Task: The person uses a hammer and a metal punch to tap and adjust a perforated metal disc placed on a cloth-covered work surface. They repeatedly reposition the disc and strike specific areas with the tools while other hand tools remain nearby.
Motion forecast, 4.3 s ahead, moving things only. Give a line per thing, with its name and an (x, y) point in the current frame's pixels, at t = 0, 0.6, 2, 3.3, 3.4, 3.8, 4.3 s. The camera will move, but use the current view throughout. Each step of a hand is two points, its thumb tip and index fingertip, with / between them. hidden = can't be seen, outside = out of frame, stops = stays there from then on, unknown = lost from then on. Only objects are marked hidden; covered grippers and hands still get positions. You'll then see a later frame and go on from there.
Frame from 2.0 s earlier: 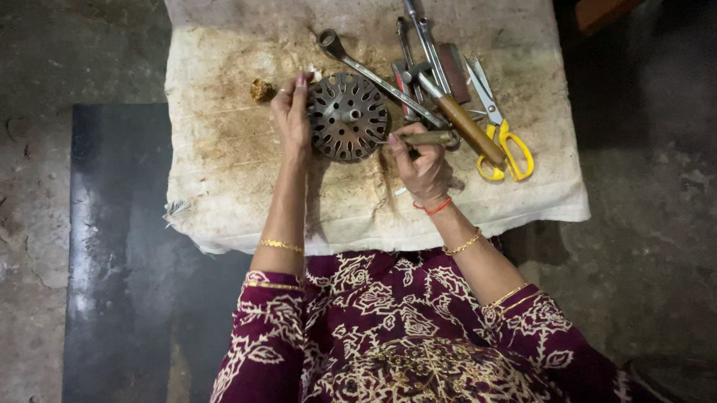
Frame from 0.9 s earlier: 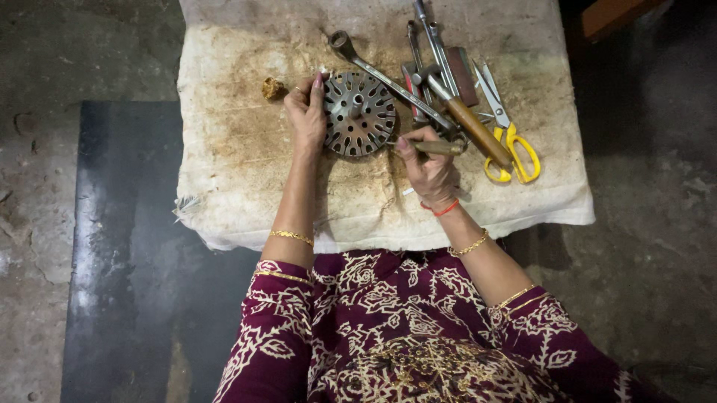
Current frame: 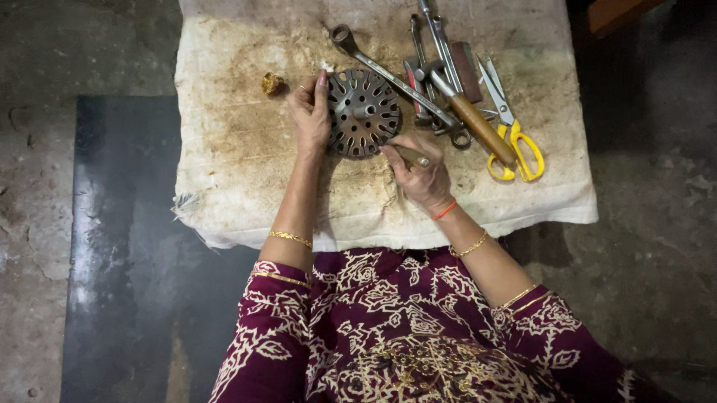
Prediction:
pointed punch with wooden handle: (404, 153) (416, 140) (432, 135) stops
small hammer with wooden handle: (472, 116) (472, 116) (468, 112) (439, 167) stops
right hand: (383, 147)/(391, 152) (395, 140)/(393, 141) (458, 103)/(470, 100) (417, 168)/(437, 159) (419, 166)/(432, 161) (422, 166)/(440, 161) (425, 165)/(437, 159)

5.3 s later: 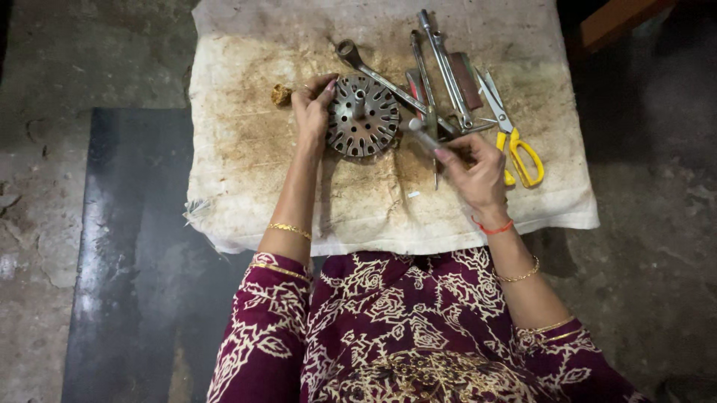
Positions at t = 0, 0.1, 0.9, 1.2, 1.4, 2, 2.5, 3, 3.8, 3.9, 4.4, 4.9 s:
pointed punch with wooden handle: (434, 148) (434, 148) (434, 148) (434, 148) (434, 148) (434, 148) (434, 148) (434, 148) (436, 117) (441, 119) (436, 123) (434, 122)
small hammer with wooden handle: (454, 157) (447, 162) (431, 174) (427, 175) (429, 176) (426, 174) (426, 172) (500, 118) (492, 127) stops
right hand: (438, 150)/(445, 147) (426, 165)/(439, 150) (411, 175)/(423, 166) (404, 174)/(421, 169) (407, 178)/(420, 170) (403, 177)/(420, 170) (406, 173)/(423, 169) (483, 104)/(496, 105) (424, 124)/(437, 111) (430, 120)/(444, 110) (431, 119)/(444, 114) (427, 118)/(440, 116)

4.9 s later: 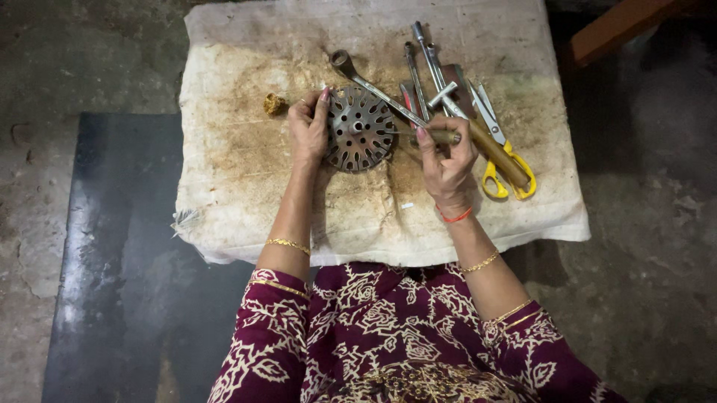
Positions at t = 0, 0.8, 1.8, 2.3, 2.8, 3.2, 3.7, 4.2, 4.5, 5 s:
pointed punch with wooden handle: (429, 135) (429, 127) (428, 128) (428, 129) (429, 135) (411, 142) (412, 114) (414, 102) (413, 103) (434, 130)
right hand: (422, 132)/(434, 129) (418, 119)/(430, 117) (417, 121)/(430, 117) (415, 122)/(431, 119) (414, 127)/(426, 128) (398, 136)/(410, 137) (399, 115)/(414, 113) (399, 106)/(411, 105) (400, 105)/(408, 105) (417, 126)/(423, 126)

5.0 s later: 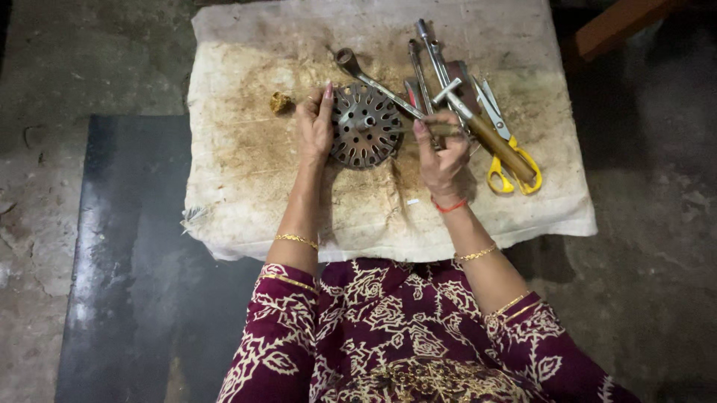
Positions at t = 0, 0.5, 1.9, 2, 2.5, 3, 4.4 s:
pointed punch with wooden handle: (435, 130) (432, 139) (447, 130) (432, 136) (407, 146) stops
reddish-brown sandpaper piece: (464, 85) (464, 85) (464, 85) (464, 85) (459, 79) (447, 106) (381, 117)
right hand: (417, 126)/(424, 126) (416, 134)/(423, 135) (434, 122)/(450, 140) (423, 131)/(442, 143) (463, 94)/(472, 87) (445, 111)/(448, 95) (396, 129)/(377, 117)

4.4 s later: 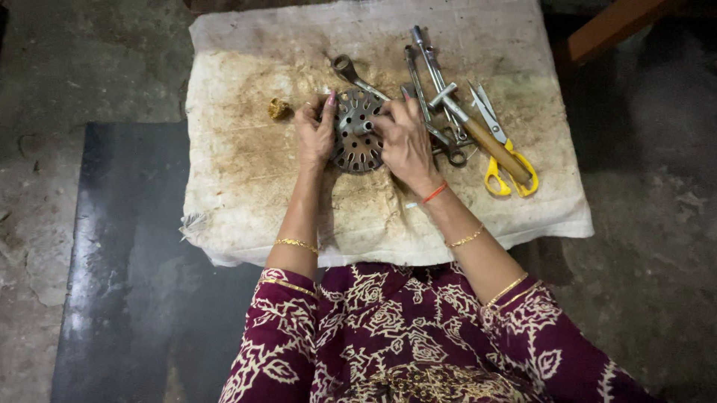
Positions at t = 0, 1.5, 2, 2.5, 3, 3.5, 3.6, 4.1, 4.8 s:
reddish-brown sandpaper piece: (379, 119) (418, 107) (399, 124) (402, 125) stops
right hand: (393, 131)/(375, 119) (419, 100)/(413, 102) (412, 122)/(405, 109) (398, 121)/(406, 120) (397, 123)/(410, 128) (395, 121)/(407, 129) (395, 121)/(407, 128) (396, 124)/(407, 131) (387, 123)/(395, 126)

